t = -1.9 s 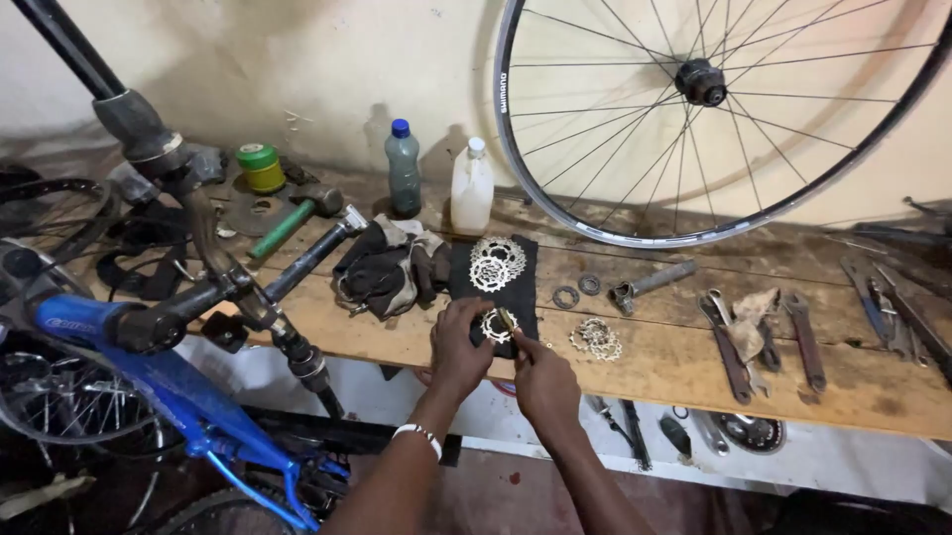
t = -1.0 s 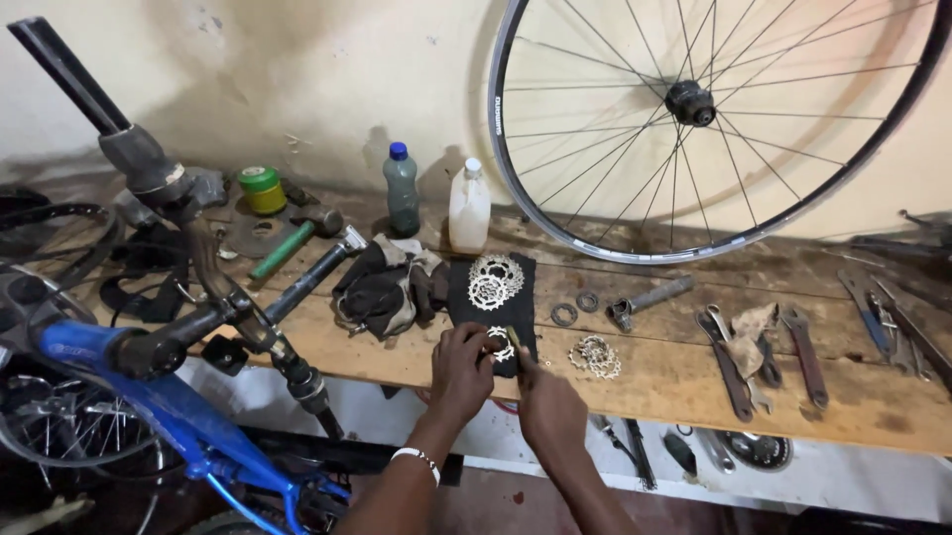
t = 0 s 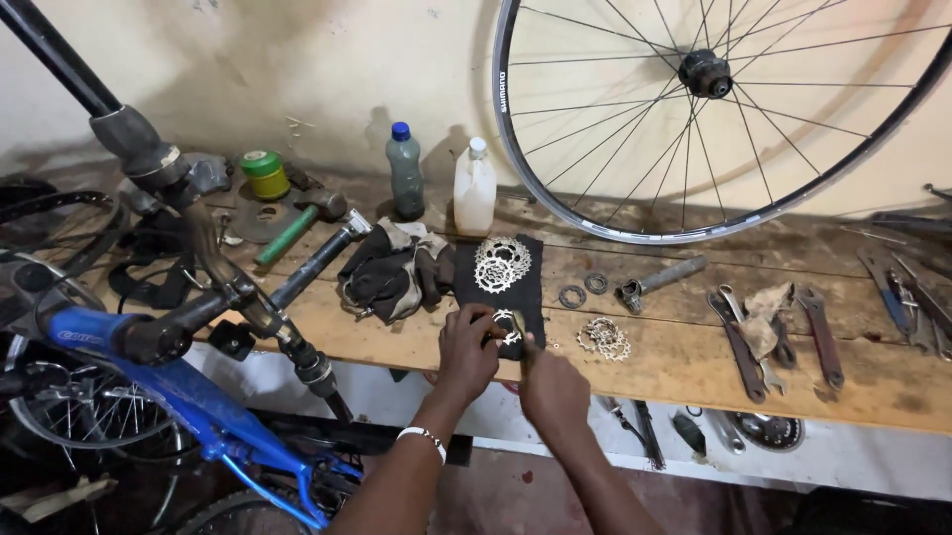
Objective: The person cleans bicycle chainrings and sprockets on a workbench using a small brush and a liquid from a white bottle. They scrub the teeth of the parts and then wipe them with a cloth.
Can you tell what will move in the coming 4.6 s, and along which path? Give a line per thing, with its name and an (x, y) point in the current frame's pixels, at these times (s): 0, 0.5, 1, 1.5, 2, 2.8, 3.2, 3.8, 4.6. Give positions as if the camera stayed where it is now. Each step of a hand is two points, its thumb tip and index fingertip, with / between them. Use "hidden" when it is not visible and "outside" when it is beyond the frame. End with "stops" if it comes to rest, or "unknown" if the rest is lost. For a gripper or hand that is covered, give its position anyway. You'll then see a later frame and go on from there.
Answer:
left hand: (497, 343)/(500, 342) (506, 346)/(506, 328) (491, 343)/(508, 337) (511, 348)/(504, 318) (504, 346)/(503, 319) (500, 344)/(502, 320) (499, 345)/(503, 319) (510, 345)/(502, 310) (510, 347)/(507, 318)
right hand: (526, 364)/(520, 344) (540, 364)/(528, 347) (542, 364)/(528, 350) (547, 375)/(542, 344) (544, 391)/(539, 336) (553, 401)/(536, 347) (545, 390)/(532, 342) (531, 385)/(530, 339) (540, 388)/(542, 341)

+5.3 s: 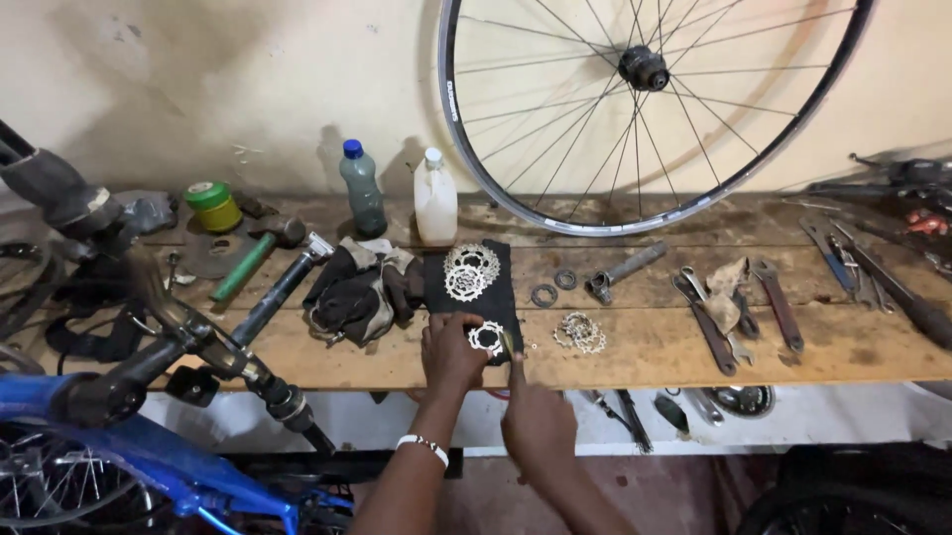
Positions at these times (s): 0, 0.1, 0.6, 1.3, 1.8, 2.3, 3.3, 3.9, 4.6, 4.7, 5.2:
small yellow-handled brush: (509, 345) (502, 330) (509, 347) (511, 343) (514, 361) (508, 328) (511, 344) (488, 319) (520, 344) (522, 348) (507, 342)
left hand: (491, 352)/(482, 326) (490, 356)/(478, 326) (482, 352)/(474, 322) (499, 346)/(469, 329) (483, 345)/(487, 315) (489, 346)/(478, 325) (492, 349)/(478, 326) (489, 345)/(474, 324) (459, 347)/(484, 316) (456, 345)/(468, 308) (468, 347)/(478, 313)
right hand: (523, 403)/(517, 351) (514, 384)/(511, 338) (521, 371)/(510, 342) (529, 373)/(519, 352) (531, 391)/(525, 366) (531, 376)/(522, 329) (515, 399)/(521, 355) (500, 355)/(499, 329) (538, 378)/(531, 348) (536, 380)/(530, 351) (539, 395)/(517, 346)

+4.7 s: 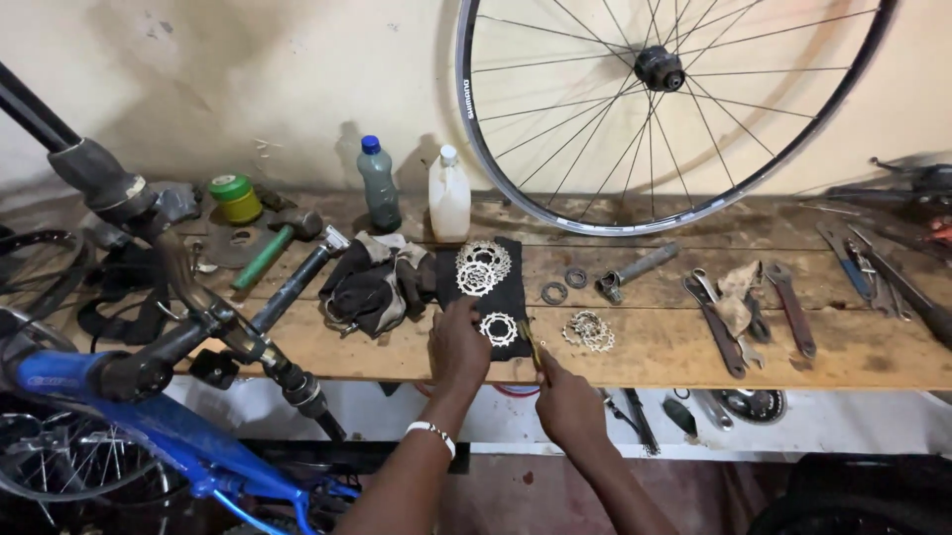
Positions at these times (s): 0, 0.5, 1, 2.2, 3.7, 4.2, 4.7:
small yellow-handled brush: (531, 343) (516, 336) (510, 340) (510, 330) (508, 342) stops
right hand: (544, 374)/(539, 347) (546, 389)/(526, 341) (527, 407)/(519, 351) (524, 388)/(519, 337) (527, 398)/(521, 347) (531, 402)/(526, 351) (552, 375)/(523, 339)

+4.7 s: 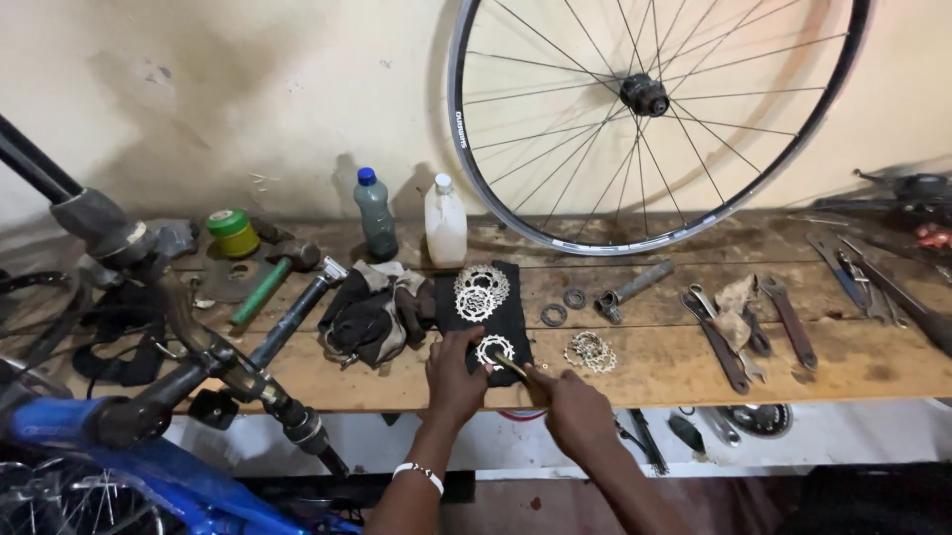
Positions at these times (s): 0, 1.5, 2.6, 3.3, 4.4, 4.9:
small yellow-handled brush: (512, 366) (522, 358) (632, 352) (631, 340) (653, 327) (532, 335)
medium silver sprocket: (495, 352) (488, 350) (477, 329) stops
small silver sprocket: (589, 349) (589, 349) (594, 350) (590, 353) (587, 360) (507, 360)
left hand: (487, 366)/(485, 332) (477, 347)/(474, 339) (590, 380)/(594, 345) (592, 376)/(579, 336) (567, 358)/(570, 353) (495, 383)/(500, 378)
right hand: (557, 399)/(526, 364) (537, 381)/(529, 366) (617, 366)/(611, 355) (612, 368)/(610, 356) (610, 343)/(623, 338) (521, 355)/(523, 346)

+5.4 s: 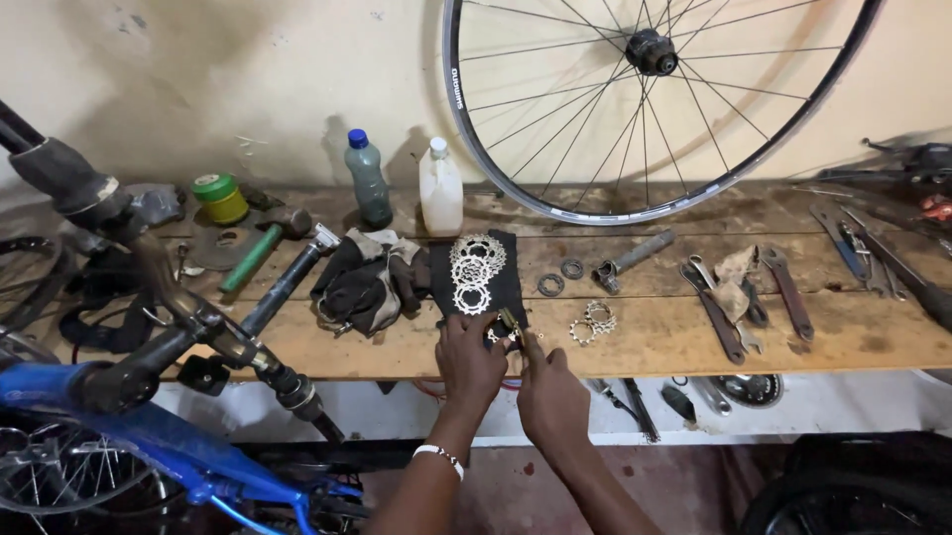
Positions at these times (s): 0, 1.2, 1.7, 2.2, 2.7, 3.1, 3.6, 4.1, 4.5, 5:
small yellow-handled brush: (513, 325) (511, 323) (520, 325) (518, 345) (513, 335) (515, 334) (535, 347) (529, 351) (526, 340) (505, 339)
left hand: (504, 342)/(494, 316) (510, 343)/(495, 322) (506, 342)/(494, 321) (504, 342)/(495, 320) (489, 341)/(494, 319) (491, 342)/(494, 319) (506, 349)/(499, 313) (490, 337)/(485, 341) (480, 322)/(477, 314) (493, 337)/(489, 319)
right hand: (527, 364)/(527, 331) (530, 371)/(518, 337) (531, 383)/(528, 329) (534, 409)/(526, 353) (542, 389)/(521, 342) (537, 393)/(526, 339) (548, 382)/(548, 359) (541, 386)/(539, 356) (534, 370)/(532, 343) (539, 401)/(513, 348)

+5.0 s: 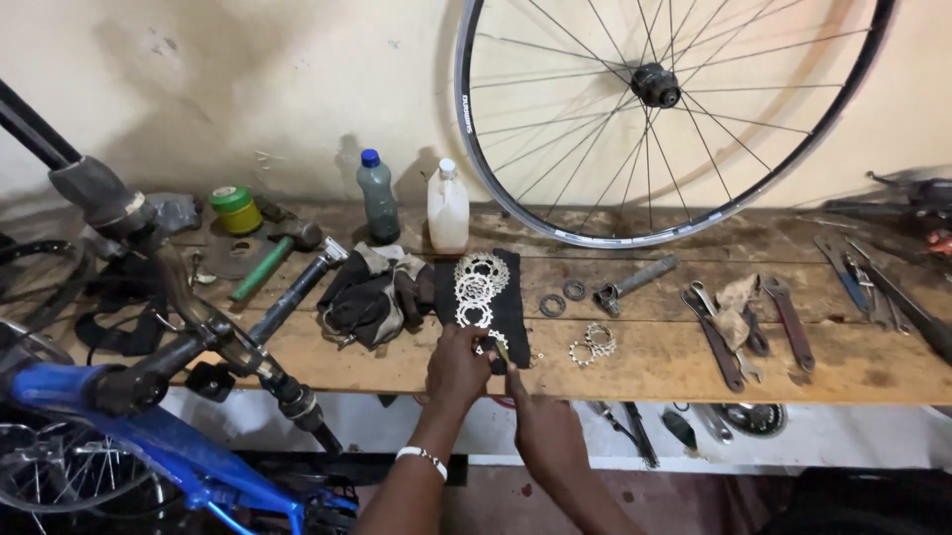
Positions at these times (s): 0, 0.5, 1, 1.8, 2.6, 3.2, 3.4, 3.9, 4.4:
small yellow-handled brush: (503, 355) (500, 343) (498, 356) (498, 370) (520, 358) (526, 365) (530, 358) (517, 350) (519, 341)
right hand: (534, 418)/(510, 364) (520, 403)/(505, 345) (515, 419)/(503, 363) (508, 415)/(505, 374) (528, 385)/(523, 373) (535, 391)/(535, 376) (540, 384)/(540, 370) (528, 388)/(523, 353) (517, 389)/(524, 351)

